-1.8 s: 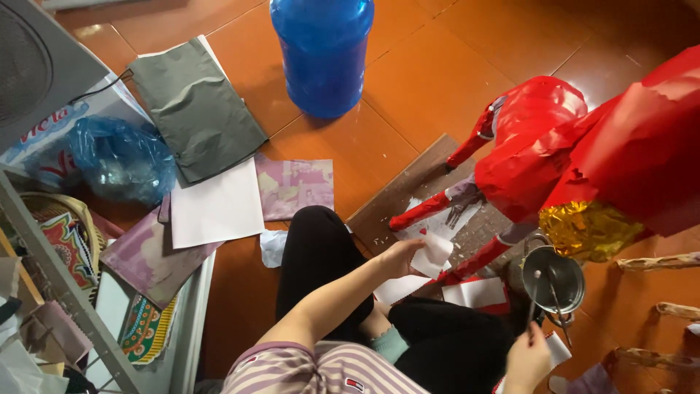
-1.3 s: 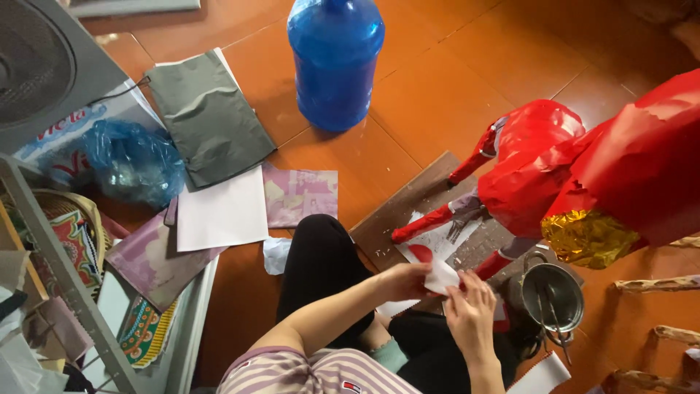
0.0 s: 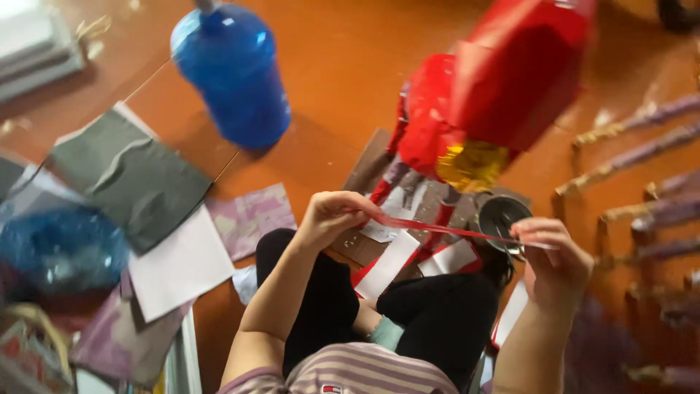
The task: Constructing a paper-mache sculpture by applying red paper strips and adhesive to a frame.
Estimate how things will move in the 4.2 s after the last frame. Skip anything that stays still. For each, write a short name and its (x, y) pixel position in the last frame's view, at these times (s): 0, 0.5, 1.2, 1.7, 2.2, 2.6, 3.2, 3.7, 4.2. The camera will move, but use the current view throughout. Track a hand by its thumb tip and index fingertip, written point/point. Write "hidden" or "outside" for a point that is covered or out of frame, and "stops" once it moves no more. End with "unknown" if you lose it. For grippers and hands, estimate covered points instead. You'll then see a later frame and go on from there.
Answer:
red paper strip with white back: (454, 231) (486, 139) (525, 131) hidden hidden hidden hidden hidden hidden
left hand: (366, 215)/(374, 212) (399, 71)/(409, 94) (417, 66)/(435, 80) (423, 68)/(438, 83) (425, 71)/(442, 66) (429, 72)/(439, 65) (439, 85)/(445, 73) (412, 113)/(423, 91) (461, 135)/(450, 92)
right hand: (526, 246)/(524, 241) (568, 149)/(548, 153) (512, 145)/(497, 138) (512, 136)/(490, 133) (502, 129)/(498, 125) (492, 142)/(497, 127) (520, 157)/(521, 117) (532, 185)/(528, 143) (493, 171)/(535, 146)

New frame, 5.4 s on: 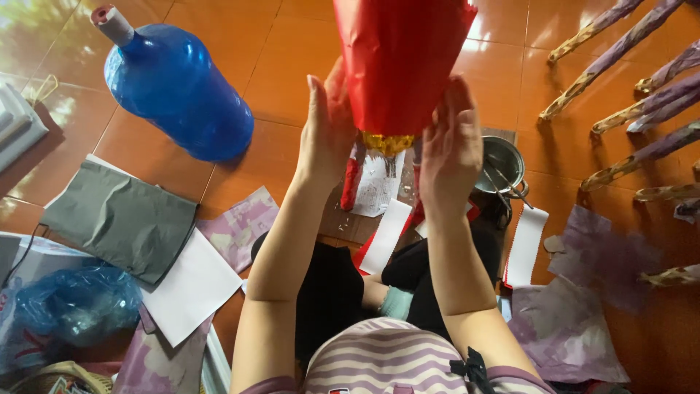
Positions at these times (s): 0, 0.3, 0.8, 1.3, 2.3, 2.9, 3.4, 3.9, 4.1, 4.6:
red paper-mache horse: (398, 71) (398, 71) (398, 71) (398, 71) (403, 64) (357, 59) (339, 81) (338, 66) (366, 79) (378, 106)
left hand: (310, 80)/(356, 55) (318, 73)/(352, 39) (321, 63)/(383, 57) (402, 183)/(396, 182) (420, 133)/(411, 157) (344, 116)/(344, 110) (338, 141)/(347, 145) (291, 74)/(321, 97) (309, 68)/(330, 94) (258, 133)/(264, 132)
right hand: (467, 115)/(460, 77) (499, 82)/(473, 33) (514, 73)/(463, 24) (456, 208)/(443, 207) (418, 129)/(411, 112) (424, 157)/(434, 137) (403, 160)/(428, 131) (405, 169)/(412, 149) (411, 185)/(422, 171) (396, 179)/(407, 172)

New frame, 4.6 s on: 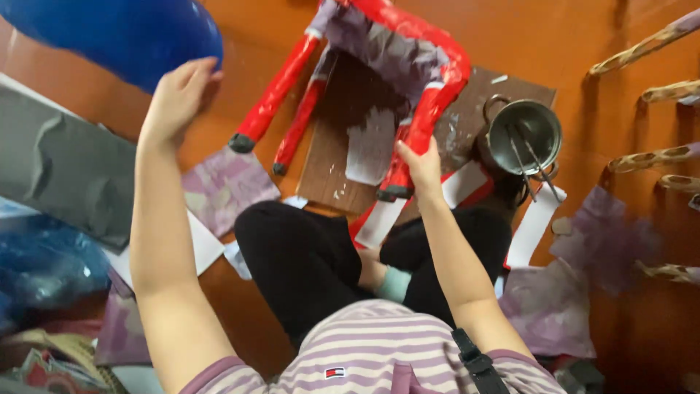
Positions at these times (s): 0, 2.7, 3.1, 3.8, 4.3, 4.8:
printed booklet with yellow spine: hidden outside (582, 385) (509, 321) (522, 332) (398, 339)
right hand: (399, 145)/(413, 134) outside (485, 344)/(475, 347) (416, 308)/(418, 311) (442, 301)/(444, 306) (550, 319)/(551, 327)

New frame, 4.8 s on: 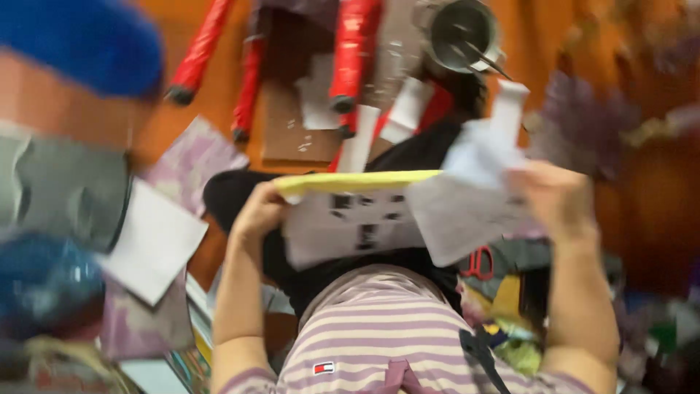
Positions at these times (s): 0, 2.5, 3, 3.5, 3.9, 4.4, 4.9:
printed booklet with yellow spine: (355, 213) (159, 322) stops
loose printed page: (470, 197) (440, 190) (357, 192) (364, 221) (362, 217) (282, 192) (312, 213)
left hand: (300, 207)/(310, 192) (211, 377)/(282, 340) (327, 203)/(343, 184) (367, 201)/(368, 200) (355, 209)/(361, 202) (258, 201)/(253, 175) (313, 186)/(319, 177)
right hand: (515, 176)/(520, 185) (473, 188)/(469, 192) (374, 177)/(368, 163) (359, 201)/(365, 196) (368, 166)/(369, 185) (416, 154)/(417, 155) (359, 312)/(348, 327)

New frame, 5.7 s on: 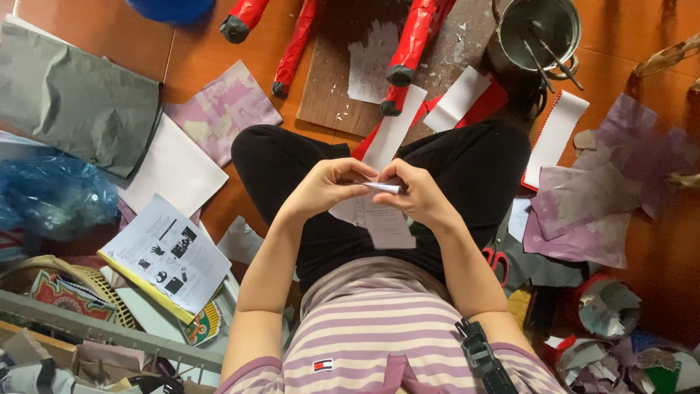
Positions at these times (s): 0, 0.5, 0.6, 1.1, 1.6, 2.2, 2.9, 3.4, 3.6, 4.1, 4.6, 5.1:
red paper-mache horse: (377, 16) (377, 16) (377, 16) (377, 16) (377, 16) (377, 16) (377, 16) (377, 16) (377, 16) (377, 16) outside (354, 39)
loose printed page: (380, 213) (384, 216) (393, 208) (369, 176) (364, 191) (360, 172) (362, 180) (356, 170) (350, 166) (321, 138) (316, 132) (380, 109)
left hand: (370, 192)/(377, 173) (371, 182)/(380, 179) (372, 181)/(382, 176) (327, 168)/(327, 163) (362, 172)/(377, 158) (353, 172)/(354, 128) (363, 181)/(358, 151) (360, 183)/(349, 143) (355, 169)/(356, 156) (319, 145)/(318, 129) (314, 137)/(310, 123) (375, 118)/(378, 99)
right hand: (373, 199)/(383, 184) (380, 169)/(378, 180) (384, 162)/(380, 174) (429, 140)/(426, 142) (358, 164)/(366, 161) (358, 178)/(364, 144) (370, 171)/(361, 177) (371, 175)/(361, 161) (369, 170)/(354, 169) (413, 67)/(405, 27) (410, 50)/(436, 17) (469, 142)/(474, 114)

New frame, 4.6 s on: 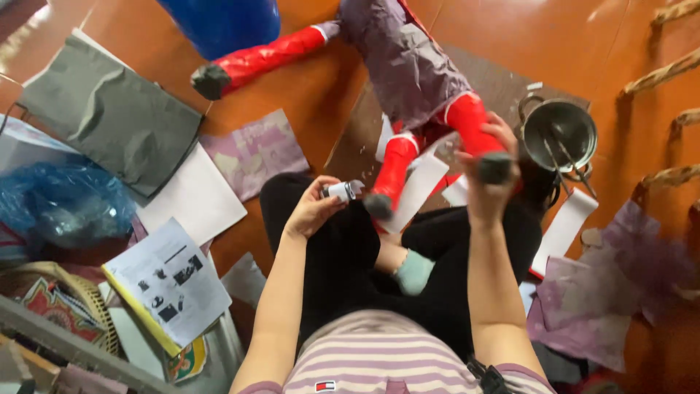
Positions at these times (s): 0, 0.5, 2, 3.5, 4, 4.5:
red paper-mache horse: (405, 60) (406, 132) (376, 149) (385, 160) (388, 159) (377, 160)
loose printed page: (342, 192) (407, 183) hidden hidden hidden hidden
left hand: (340, 197)/(338, 182) (400, 190)/(407, 173) (360, 174)/(357, 151) (241, 113)/(246, 112) (237, 112)/(241, 110) (263, 121)/(254, 123)
right hand: (453, 155)/(480, 130) (493, 240)/(497, 210) (571, 191)/(563, 162) (567, 185)/(557, 154) (570, 188)/(559, 157) (562, 189)/(555, 157)

